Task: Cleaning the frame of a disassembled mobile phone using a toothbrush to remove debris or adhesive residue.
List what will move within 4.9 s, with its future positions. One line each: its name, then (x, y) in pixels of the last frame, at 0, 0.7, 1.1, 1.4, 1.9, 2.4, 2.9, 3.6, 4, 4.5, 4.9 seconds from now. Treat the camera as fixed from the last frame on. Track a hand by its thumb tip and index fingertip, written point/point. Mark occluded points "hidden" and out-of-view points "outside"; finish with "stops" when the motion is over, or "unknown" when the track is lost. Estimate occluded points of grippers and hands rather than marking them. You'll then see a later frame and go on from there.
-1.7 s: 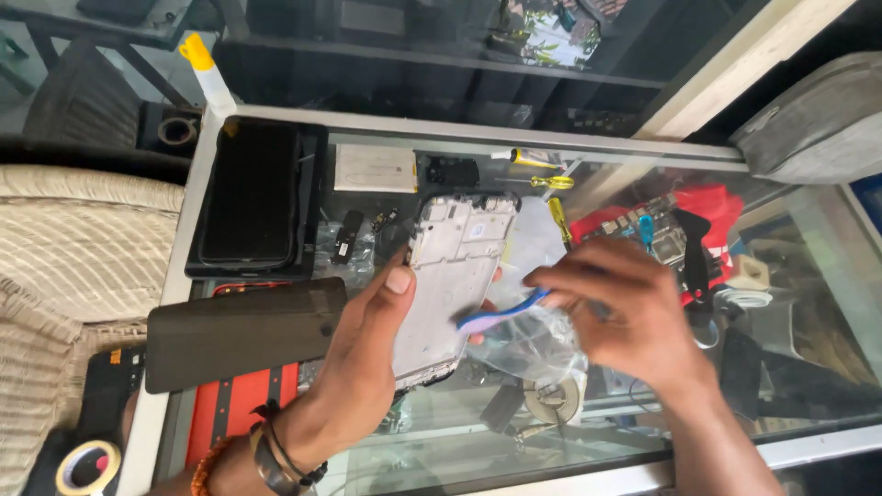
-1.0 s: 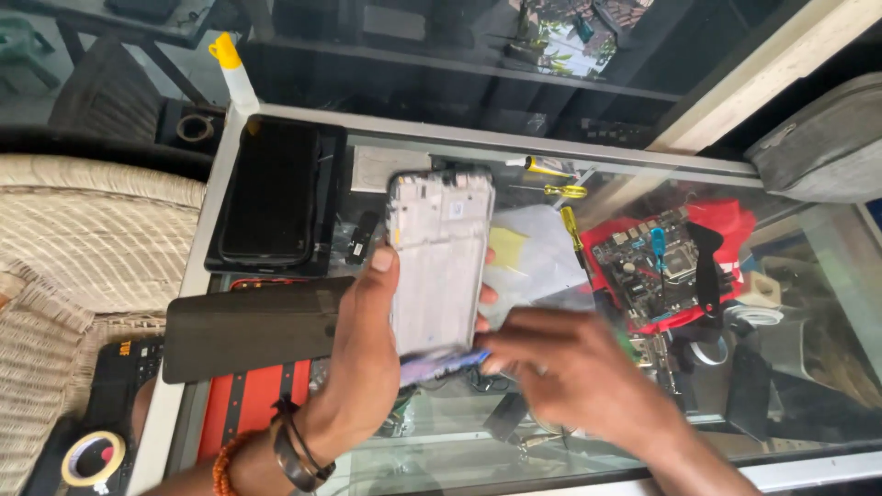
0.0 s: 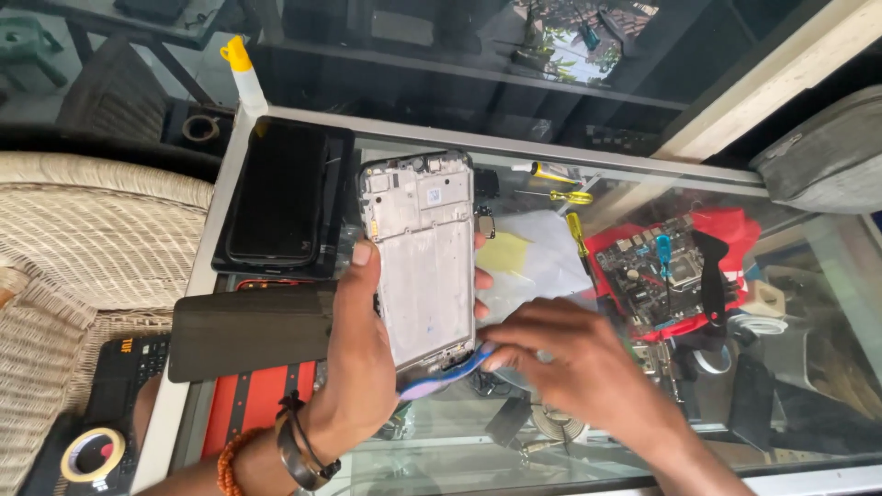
blue and pink toothbrush: (477, 358) (515, 326) (507, 332) (500, 334) (528, 319) (490, 352) (492, 349) (520, 329) (500, 339) (526, 319) (474, 365)
left hand: (356, 246)/(474, 242) (355, 256)/(456, 223) (358, 252)/(452, 222) (357, 251)/(448, 217) (360, 257)/(450, 216) (363, 266)/(477, 249) (356, 257)/(450, 221) (372, 270)/(466, 240) (358, 260)/(448, 220) (354, 249)/(451, 218) (344, 254)/(447, 228)
right hand: (492, 356)/(480, 341) (517, 326)/(512, 316) (515, 325)/(508, 314) (506, 329)/(500, 321) (530, 315)/(530, 306) (498, 345)/(493, 335) (500, 342)/(493, 334) (532, 318)/(518, 313) (510, 329)/(499, 327) (538, 309)/(524, 307) (485, 358)/(476, 347)

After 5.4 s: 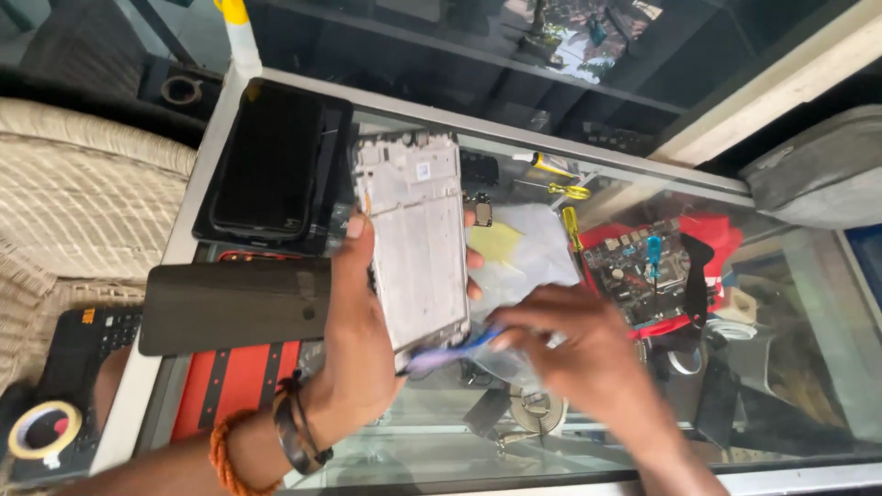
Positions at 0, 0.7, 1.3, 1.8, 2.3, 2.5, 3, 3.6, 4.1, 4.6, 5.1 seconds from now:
silver phone frame with black rim: (415, 248) (478, 292) (493, 312) (496, 320) (495, 316) (495, 319) (499, 322) (486, 310) stops
blue and pink toothbrush: (487, 338) (584, 260) (624, 244) (613, 258) (667, 241) (600, 263) (617, 263) (625, 247) (580, 249) (617, 248) (590, 247)
left hand: (347, 223)/(466, 221) (440, 256)/(511, 257) (470, 275)/(527, 279) (467, 284)/(529, 291) (457, 278)/(523, 272) (463, 279)/(526, 277) (476, 287)/(530, 274) (461, 266)/(516, 269) (460, 265)/(521, 277) (460, 261)/(514, 268) (458, 261)/(513, 267)
right hand: (499, 329)/(485, 325) (582, 273)/(576, 248) (633, 252)/(626, 234) (622, 263)/(615, 248) (669, 254)/(660, 238) (614, 272)/(608, 260) (626, 270)/(617, 254) (632, 256)/(631, 238) (585, 262)/(584, 240) (622, 258)/(623, 236) (602, 258)/(597, 237)

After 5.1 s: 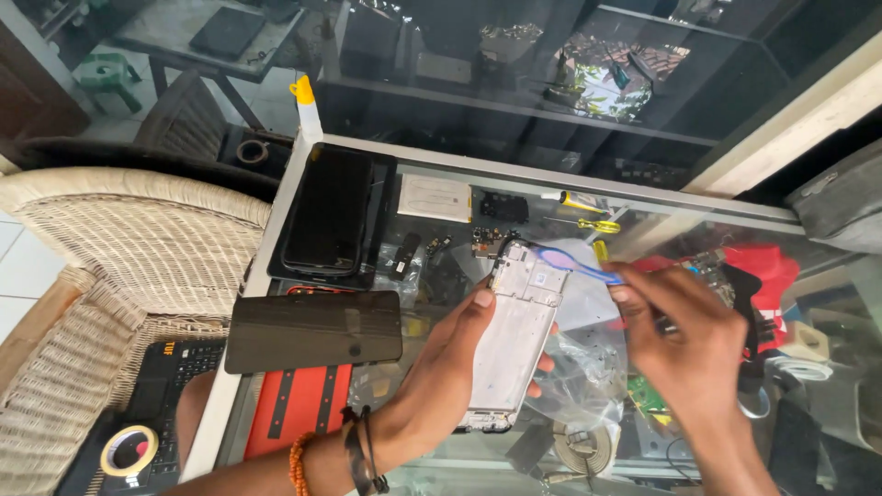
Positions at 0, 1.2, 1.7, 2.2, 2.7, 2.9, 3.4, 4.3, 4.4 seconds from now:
blue and pink toothbrush: (611, 278) (629, 277) (619, 273) (628, 281) (606, 277) (618, 287) (609, 285) (647, 270) (595, 295)
right hand: (623, 289)/(616, 269) (636, 286)/(635, 269) (639, 283)/(630, 268) (641, 288)/(640, 272) (621, 285)/(615, 268) (632, 295)/(630, 278) (616, 292)/(606, 275) (646, 283)/(643, 272) (611, 296)/(600, 283)

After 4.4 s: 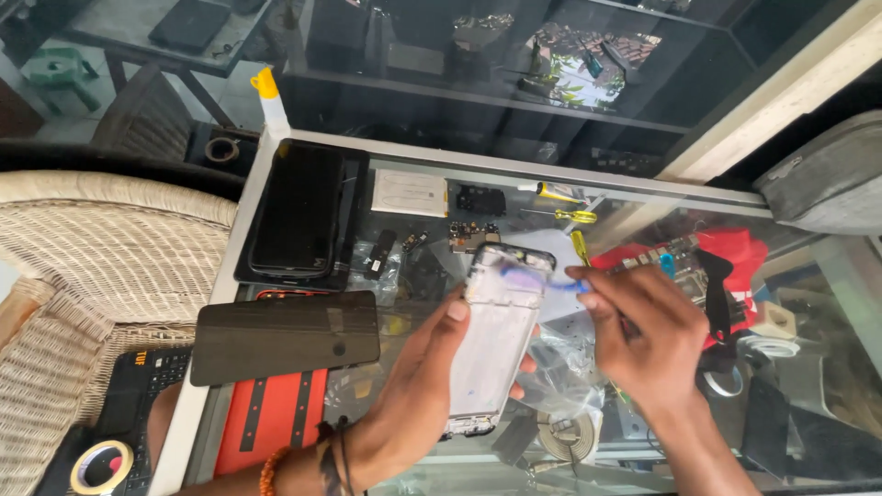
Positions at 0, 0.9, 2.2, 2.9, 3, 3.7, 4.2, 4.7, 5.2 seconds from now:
silver phone frame with black rim: (493, 339) (486, 334) (496, 312) (488, 334) (490, 334) (454, 307) (457, 305) (478, 322) (479, 317)
blue and pink toothbrush: (572, 287) (535, 330) (597, 301) (555, 347) (570, 327) (531, 385) (559, 346) (583, 311) (588, 303)
left hand: (460, 304)/(515, 301) (445, 298)/(517, 310) (470, 316)/(504, 254) (484, 310)/(500, 243) (488, 310)/(496, 241) (452, 288)/(463, 236) (465, 283)/(468, 256) (487, 306)/(493, 272) (488, 306)/(490, 275)
right hand: (587, 286)/(577, 274) (573, 314)/(547, 318) (606, 312)/(588, 291) (591, 326)/(556, 335) (581, 317)/(566, 319) (567, 351)/(545, 364) (562, 342)/(548, 341) (581, 318)/(568, 305) (593, 310)/(584, 300)

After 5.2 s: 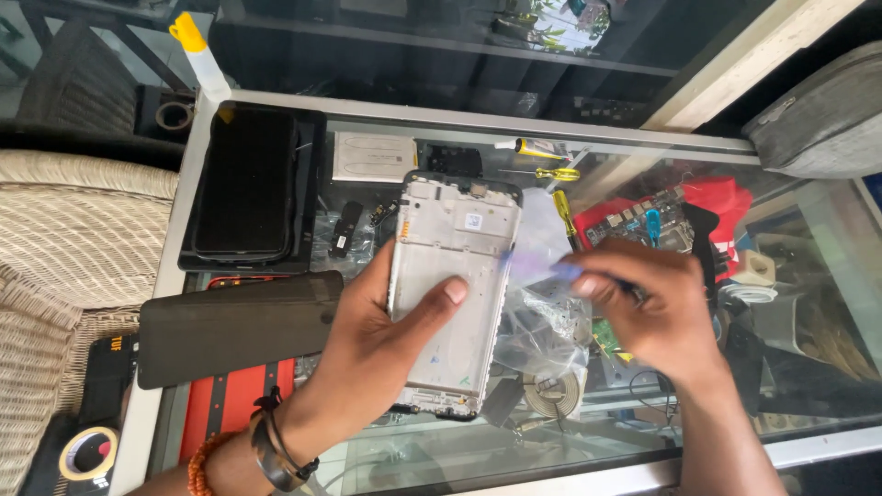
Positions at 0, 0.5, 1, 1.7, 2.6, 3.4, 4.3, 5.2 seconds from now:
silver phone frame with black rim: (449, 295) (480, 310) (484, 309) (483, 311) (496, 323) (494, 325) (480, 313) (475, 303)
blue and pink toothbrush: (569, 271) (579, 260) (603, 249) (610, 259) (597, 268) (589, 269) (598, 263) (534, 311)
left hand: (457, 284)/(461, 247) (486, 313)/(498, 277) (483, 316)/(490, 303) (483, 321)/(482, 311) (491, 338)/(494, 314) (494, 341)/(497, 323) (480, 331)/(484, 301) (474, 324)/(490, 283)
right hand: (575, 279)/(565, 268) (581, 264)/(577, 256) (605, 259)/(601, 269) (619, 267)/(609, 272) (617, 285)/(581, 288) (606, 282)/(580, 288) (610, 280)/(590, 293) (554, 313)/(544, 322)

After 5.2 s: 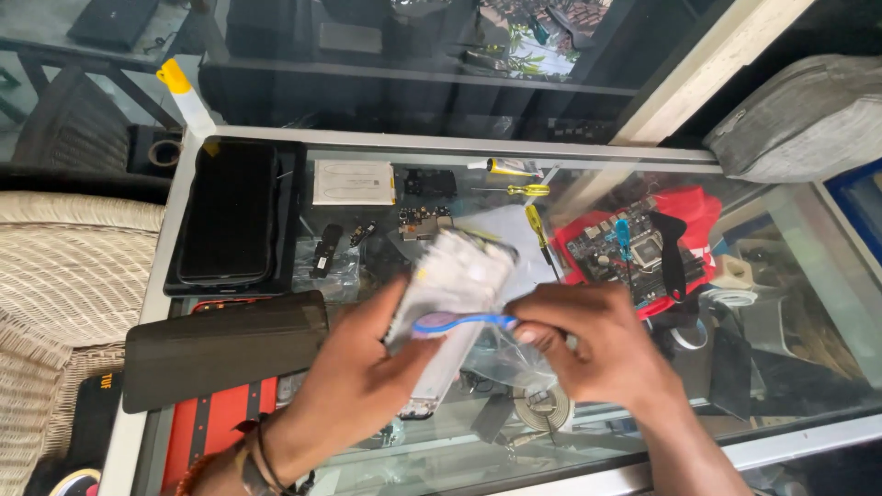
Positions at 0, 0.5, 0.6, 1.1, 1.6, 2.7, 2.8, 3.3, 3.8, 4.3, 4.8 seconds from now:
silver phone frame with black rim: (444, 314) (394, 286) (393, 287) (356, 282) (355, 282) (329, 279) (343, 283) (338, 283) (342, 288) (358, 291) (356, 287)
blue and pink toothbrush: (503, 321) (493, 318) (475, 348) (456, 357) (444, 365) (483, 326) (448, 363) (483, 330) (464, 347) (444, 373) (463, 350)
left hand: (442, 334)/(457, 295) (347, 251)/(414, 233) (345, 255)/(408, 231) (289, 254)/(376, 220) (285, 261)/(370, 221) (248, 264)/(345, 214) (261, 266)/(368, 228) (259, 268)/(353, 217) (262, 275)/(362, 224) (283, 272)/(389, 246) (288, 265)/(382, 232)
right hand: (521, 321)/(513, 330) (529, 310)/(497, 310) (516, 334)/(481, 355) (489, 339)/(460, 355) (496, 350)/(453, 368) (520, 317)/(475, 325) (498, 351)/(450, 363) (520, 318)/(478, 330) (510, 330)/(463, 348) (496, 361)/(460, 379) (515, 337)/(471, 359)

